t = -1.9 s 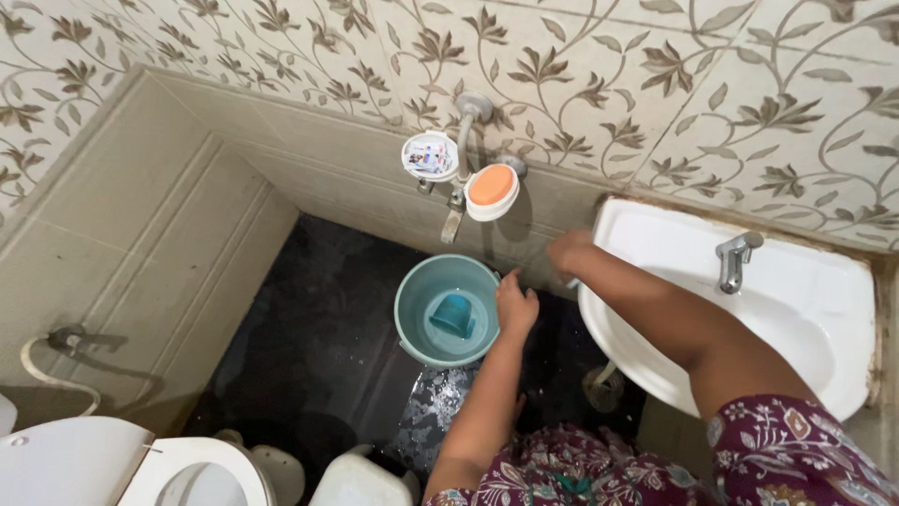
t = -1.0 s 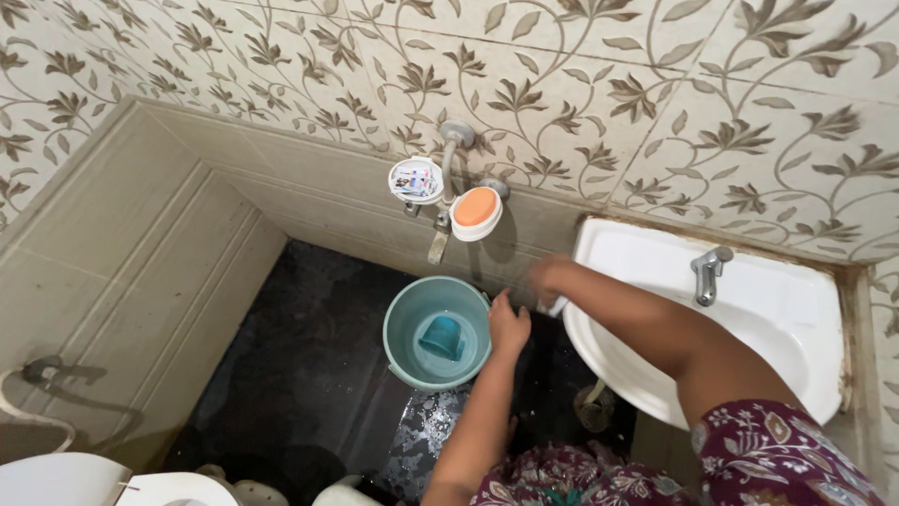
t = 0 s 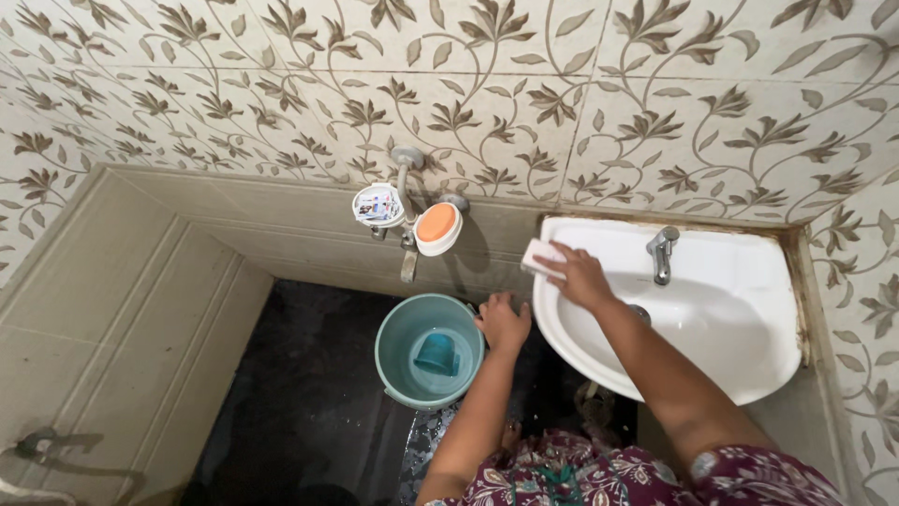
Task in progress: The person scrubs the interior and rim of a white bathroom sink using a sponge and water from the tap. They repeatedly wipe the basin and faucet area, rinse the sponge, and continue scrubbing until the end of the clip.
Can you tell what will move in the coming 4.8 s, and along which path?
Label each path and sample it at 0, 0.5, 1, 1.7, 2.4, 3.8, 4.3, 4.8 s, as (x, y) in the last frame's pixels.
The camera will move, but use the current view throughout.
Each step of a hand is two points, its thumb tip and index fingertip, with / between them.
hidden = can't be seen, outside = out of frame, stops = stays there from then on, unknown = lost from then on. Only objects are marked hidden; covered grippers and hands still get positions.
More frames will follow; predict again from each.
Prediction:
white rectangular scrubbing sponge: (544, 259) (543, 230) (538, 274) (551, 307) (563, 324) (563, 312) (566, 275) (563, 304)
right hand: (549, 280)/(533, 259) (547, 250)/(533, 227) (548, 296)/(529, 274) (556, 332)/(538, 309) (564, 351)/(549, 326) (555, 335)/(552, 303) (559, 297)/(556, 267) (565, 328)/(548, 303)

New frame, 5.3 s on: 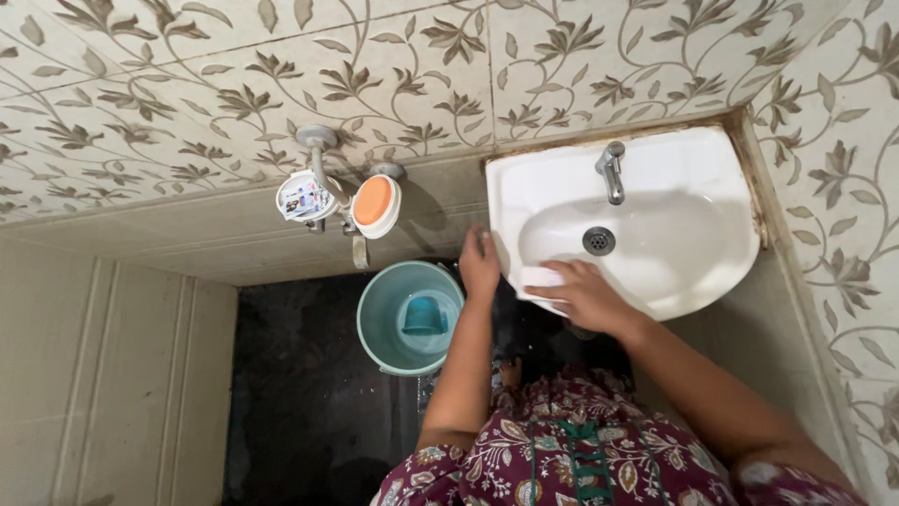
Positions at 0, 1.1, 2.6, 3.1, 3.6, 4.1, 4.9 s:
white rectangular scrubbing sponge: (541, 284) (597, 277) (575, 218) (565, 216) (566, 216) (623, 218) (578, 221)
left hand: (486, 234)/(480, 224) (521, 254)/(518, 229) (539, 236)/(534, 217) stops
right hand: (554, 307)/(526, 292) (598, 292)/(583, 263) (571, 214)/(600, 213) (566, 210)/(590, 218) (565, 211)/(591, 215) (626, 204)/(626, 208) (579, 213)/(583, 214)

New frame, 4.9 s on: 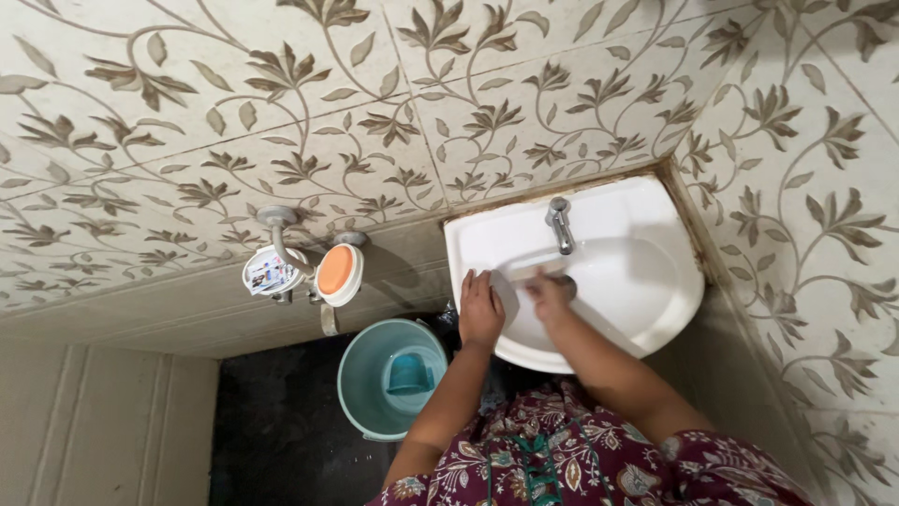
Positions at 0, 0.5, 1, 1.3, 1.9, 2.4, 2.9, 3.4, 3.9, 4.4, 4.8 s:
white rectangular scrubbing sponge: (535, 271) (603, 257) (588, 259) (559, 266) (638, 225) (638, 217) (638, 211) (643, 209) (612, 209) (611, 203) (598, 219)
right hand: (535, 264)/(540, 264) (604, 244)/(602, 252) (594, 246)/(592, 254) (554, 252)/(555, 255) (618, 237)/(650, 222) (622, 231)/(641, 210) (618, 226)/(636, 199) (622, 227)/(640, 198) (599, 227)/(613, 197) (598, 220)/(611, 190) (586, 241)/(596, 211)

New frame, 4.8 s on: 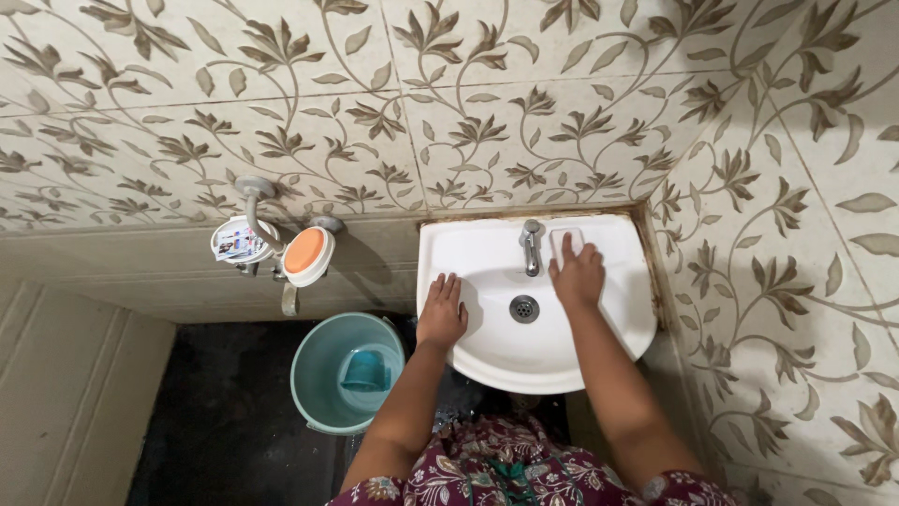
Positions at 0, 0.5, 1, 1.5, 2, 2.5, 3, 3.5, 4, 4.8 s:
white rectangular scrubbing sponge: (566, 245) (545, 221) (538, 217) (537, 220) (538, 222) (537, 220) (535, 223) (535, 224) (537, 220) (544, 274)
right hand: (552, 264)/(566, 237) (532, 236)/(540, 209) (522, 237)/(528, 209) (520, 237)/(529, 206) (522, 237)/(532, 206) (520, 239)/(528, 209) (519, 245)/(526, 211) (520, 245)/(525, 211) (519, 238)/(527, 205) (536, 277)/(549, 251)

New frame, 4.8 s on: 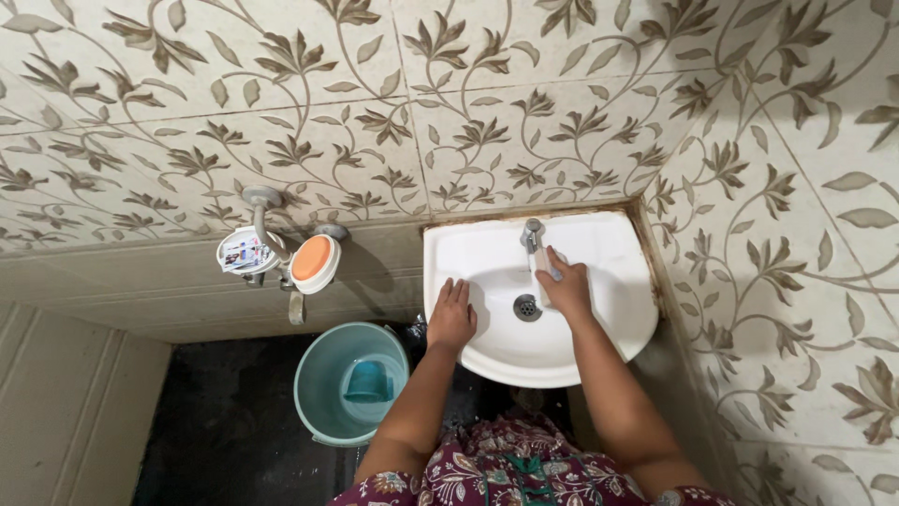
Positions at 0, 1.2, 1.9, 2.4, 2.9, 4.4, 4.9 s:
white rectangular scrubbing sponge: (545, 273) (544, 259) (543, 272) (507, 243) (511, 248) (561, 243) (588, 244)
right hand: (538, 276)/(550, 250) (543, 248)/(551, 236) (536, 272)/(547, 246) (504, 261)/(507, 236) (508, 263)/(510, 249) (549, 258)/(562, 234) (573, 254)/(587, 232)

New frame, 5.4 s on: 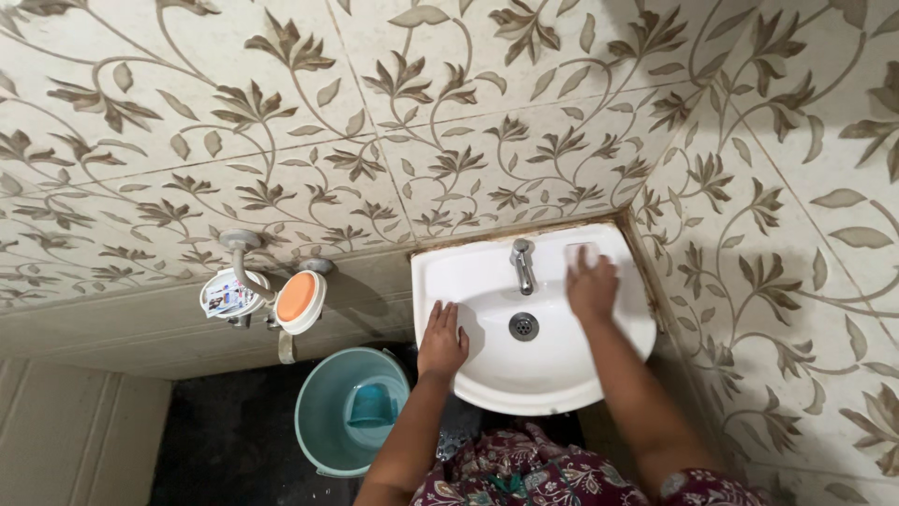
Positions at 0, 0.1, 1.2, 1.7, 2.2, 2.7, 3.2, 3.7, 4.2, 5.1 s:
white rectangular scrubbing sponge: (580, 259) (547, 258) (549, 261) (580, 266) (604, 259) (599, 247) (584, 244) (605, 246) (489, 299) (482, 257)
left hand: (459, 330)/(453, 305) (460, 329)/(453, 305) (460, 329)/(453, 303) (459, 329)/(451, 303) (460, 328)/(453, 303) (459, 328)/(453, 303) (460, 327)/(453, 303) (458, 327)/(453, 302) (450, 327)/(446, 304) (441, 321)/(439, 303)
right hand: (566, 270)/(577, 247) (539, 272)/(547, 248) (536, 276)/(549, 251) (562, 279)/(582, 255) (587, 269)/(605, 245) (579, 259)/(595, 237) (570, 258)/(583, 233) (584, 255)/(601, 230) (483, 315)/(493, 293) (465, 275)/(480, 251)

